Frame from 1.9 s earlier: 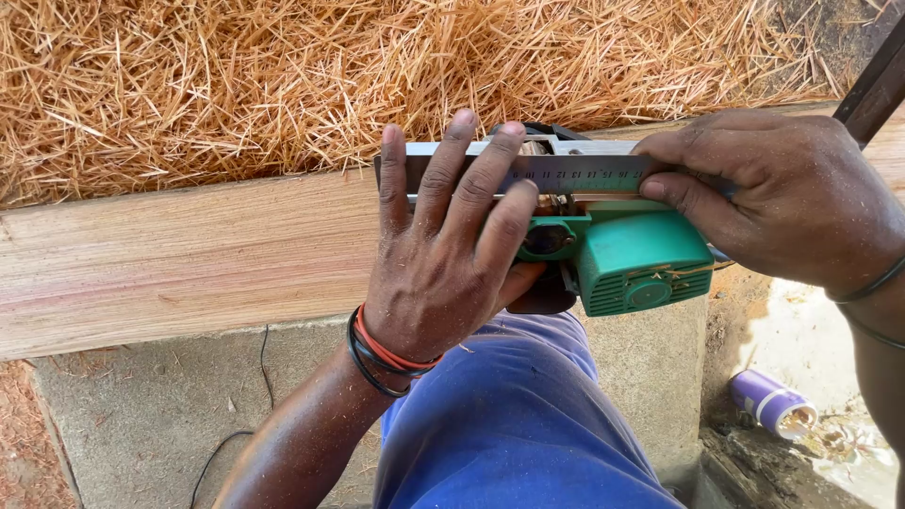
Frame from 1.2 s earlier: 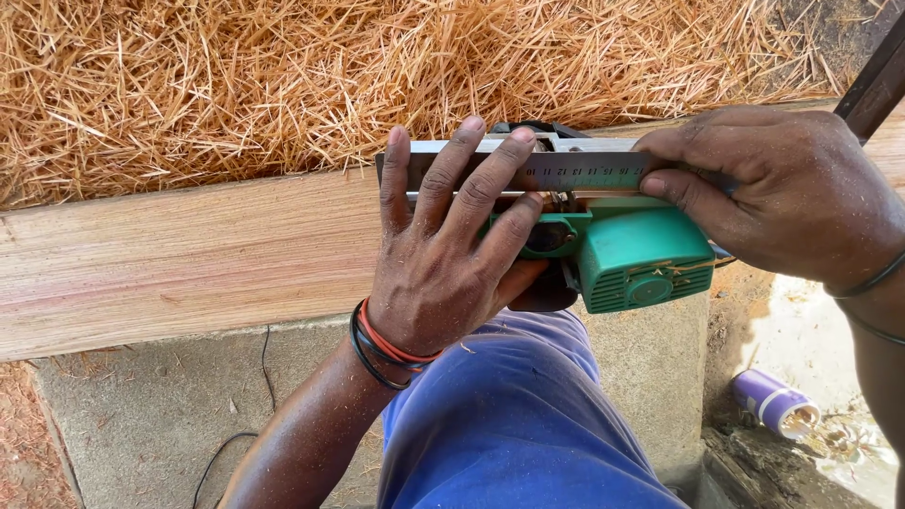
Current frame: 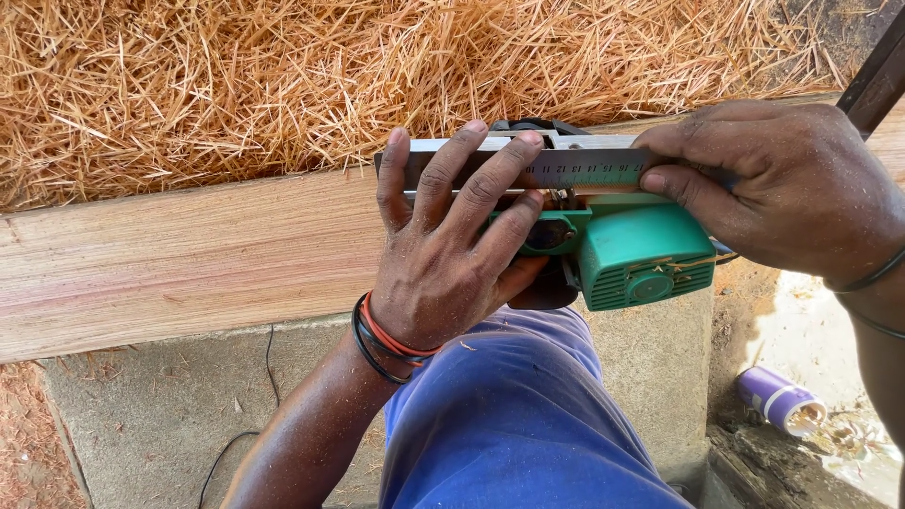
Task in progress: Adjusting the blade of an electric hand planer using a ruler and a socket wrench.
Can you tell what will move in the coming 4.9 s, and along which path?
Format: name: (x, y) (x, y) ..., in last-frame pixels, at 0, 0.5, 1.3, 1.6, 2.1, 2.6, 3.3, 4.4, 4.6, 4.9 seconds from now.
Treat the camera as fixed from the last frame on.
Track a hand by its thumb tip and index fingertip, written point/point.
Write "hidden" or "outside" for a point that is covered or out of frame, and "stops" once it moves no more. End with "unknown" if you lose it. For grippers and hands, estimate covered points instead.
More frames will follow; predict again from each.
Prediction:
steel try square ruler with dark handle: (602, 167) (602, 166) (600, 166) (598, 168) (598, 168) (597, 166) (601, 168) (611, 166) (608, 169) (606, 100)
left hand: (536, 255)/(535, 202) (543, 249)/(533, 203) (523, 232)/(525, 205) (523, 235)/(524, 207) (534, 232)/(529, 203) (539, 250)/(530, 201) (544, 253)/(532, 208) (548, 256)/(539, 200) stops
right hand: (650, 184)/(639, 145) (651, 184)/(637, 141) (650, 184)/(640, 146) (649, 186)/(640, 150) (648, 184)/(639, 147) (647, 185)/(639, 145) (654, 179)/(635, 147) (656, 181)/(640, 142) (657, 182)/(641, 143) (649, 113)/(640, 77)

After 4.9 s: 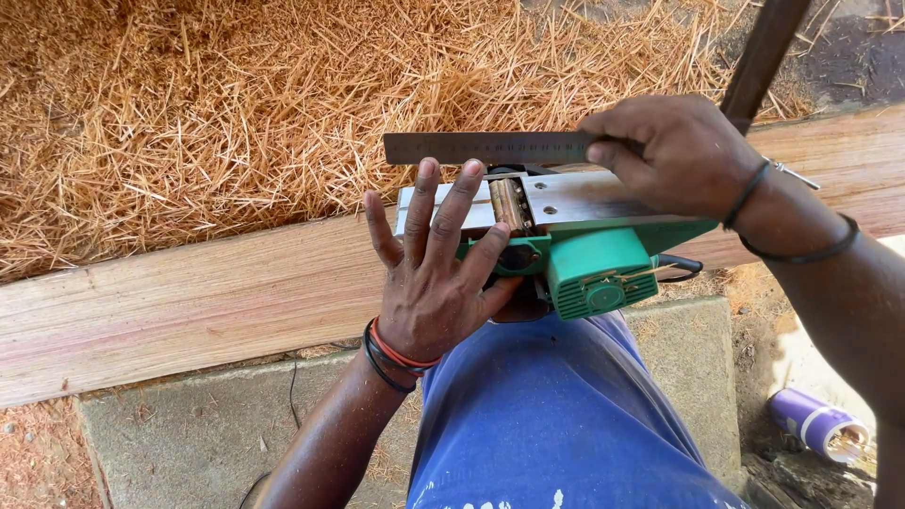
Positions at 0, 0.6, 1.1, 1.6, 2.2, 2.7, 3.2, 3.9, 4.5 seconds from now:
left hand: (523, 272)/(506, 225) (523, 271)/(511, 226) (517, 281)/(468, 176) (508, 281)/(471, 176) (513, 279)/(467, 183) (516, 270)/(468, 182) (511, 275)/(467, 179) (512, 268)/(465, 187) (502, 276)/(466, 188)
right hand: (592, 155)/(583, 128) (579, 163)/(570, 143) (577, 166)/(569, 146) (578, 167)/(568, 147) (578, 168)/(570, 145) (580, 169)/(571, 147) (581, 168)/(573, 145) stops

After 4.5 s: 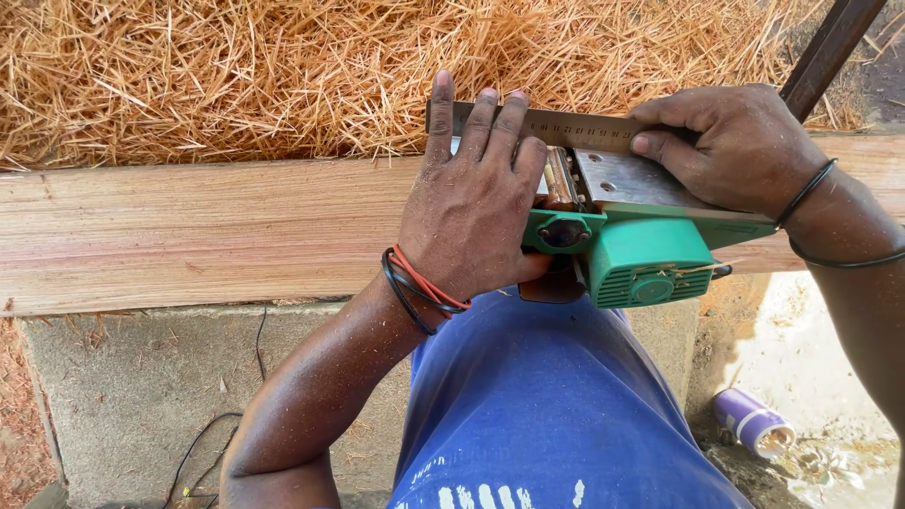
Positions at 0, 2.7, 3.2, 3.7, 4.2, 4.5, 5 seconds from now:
steel try square ruler with dark handle: (602, 133) (646, 56) stops
metal T-handle socket wrench: hidden (735, 141) (599, 155) (596, 151) (594, 172) (596, 165) (604, 155)
green electric hand planer: (605, 218) (633, 194) (628, 187) stops
left hand: (540, 252)/(518, 147) (576, 240)/(572, 189) (570, 221)/(559, 204) (562, 214)/(548, 215) (562, 210)/(552, 214) (562, 213)/(549, 214) (563, 210)/(554, 207)
right hand: (639, 148)/(638, 117) (825, 147)/(800, 113) (662, 141)/(615, 127) (653, 136)/(610, 123) (645, 160)/(606, 141) (624, 153)/(601, 145) (596, 131)/(609, 142)

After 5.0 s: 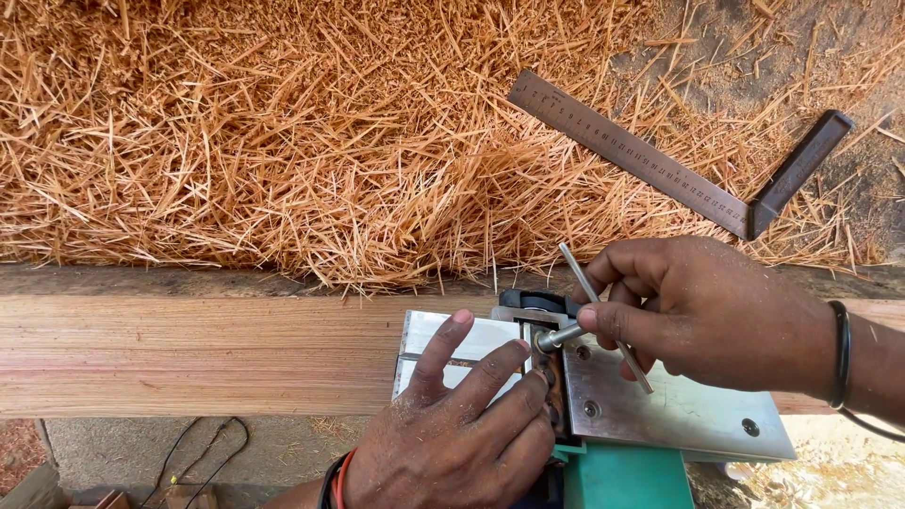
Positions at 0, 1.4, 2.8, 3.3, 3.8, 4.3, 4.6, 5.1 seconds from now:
metal T-handle socket wrench: (587, 325) (584, 330) (578, 328) (578, 328) (587, 302) (592, 397) stops
left hand: (525, 434)/(516, 425) (529, 434)/(515, 426) (525, 437)/(524, 413) (527, 434)/(513, 423) (529, 452)/(516, 428) (526, 444)/(516, 429) (525, 463)/(522, 419) (532, 473)/(529, 394)
right hand: (578, 319)/(592, 321) (654, 365)/(622, 336) (593, 336)/(588, 309) (589, 334)/(593, 307) (612, 325)/(609, 294) (666, 442)/(608, 395) (672, 455)/(609, 408) (678, 473)/(613, 414)

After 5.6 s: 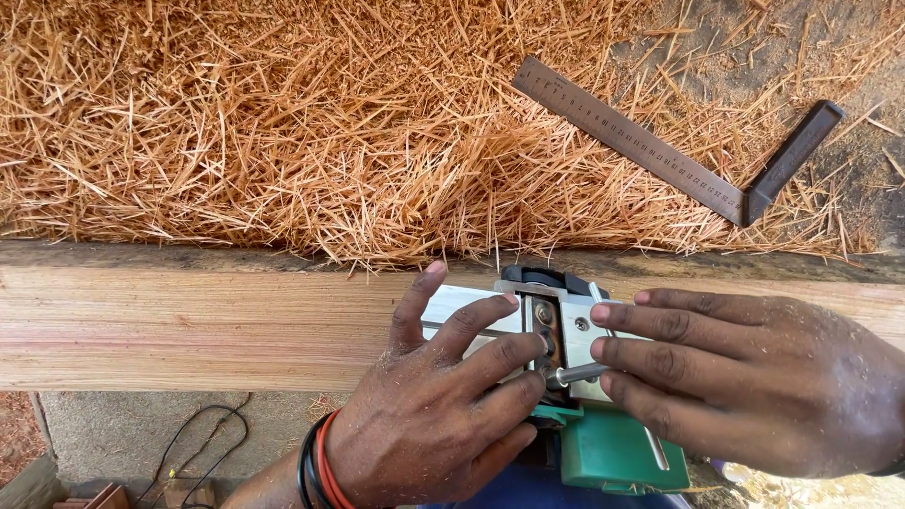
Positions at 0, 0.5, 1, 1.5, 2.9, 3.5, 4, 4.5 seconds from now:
right hand: (668, 435)/(613, 379) (657, 404)/(610, 359) (588, 361)/(595, 351) (617, 364)/(628, 346) (666, 431)/(625, 384) (653, 423)/(618, 380) (615, 393)/(611, 360) (589, 357)/(612, 347)

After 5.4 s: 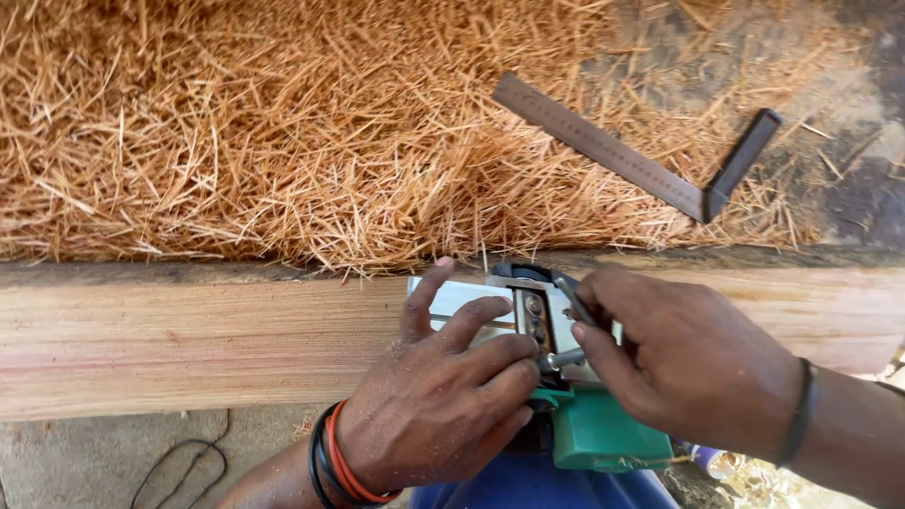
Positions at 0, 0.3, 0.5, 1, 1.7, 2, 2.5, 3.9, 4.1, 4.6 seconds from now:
steel try square ruler with dark handle: (625, 160) (625, 160) (625, 160) (634, 169) (699, 182) (619, 253) (696, 187) (602, 266) (601, 259) (595, 260)
metal T-handle socket wrench: (577, 355) (674, 294) (789, 327) (778, 325) (764, 323) (764, 323) (764, 323) hidden hidden hidden
green electric hand planer: (580, 378) (587, 392) (594, 402) (603, 397) (578, 391) (581, 387) (581, 393) (589, 375) stops
left hand: (522, 413)/(523, 385) (514, 435)/(529, 396) (522, 435)/(545, 394) (530, 429)/(526, 363) (510, 424)/(524, 376) (510, 415)/(528, 369) (503, 421)/(525, 376) (513, 412)/(531, 357) stops
right hand: (578, 337)/(588, 312) (683, 259)/(678, 225) (793, 281)/(791, 256) (637, 199)/(659, 173) (708, 226)/(712, 195) (655, 288)/(654, 256) (702, 217)/(707, 214) (635, 291)/(627, 258) (640, 283)/(628, 248) (633, 284)/(621, 248)

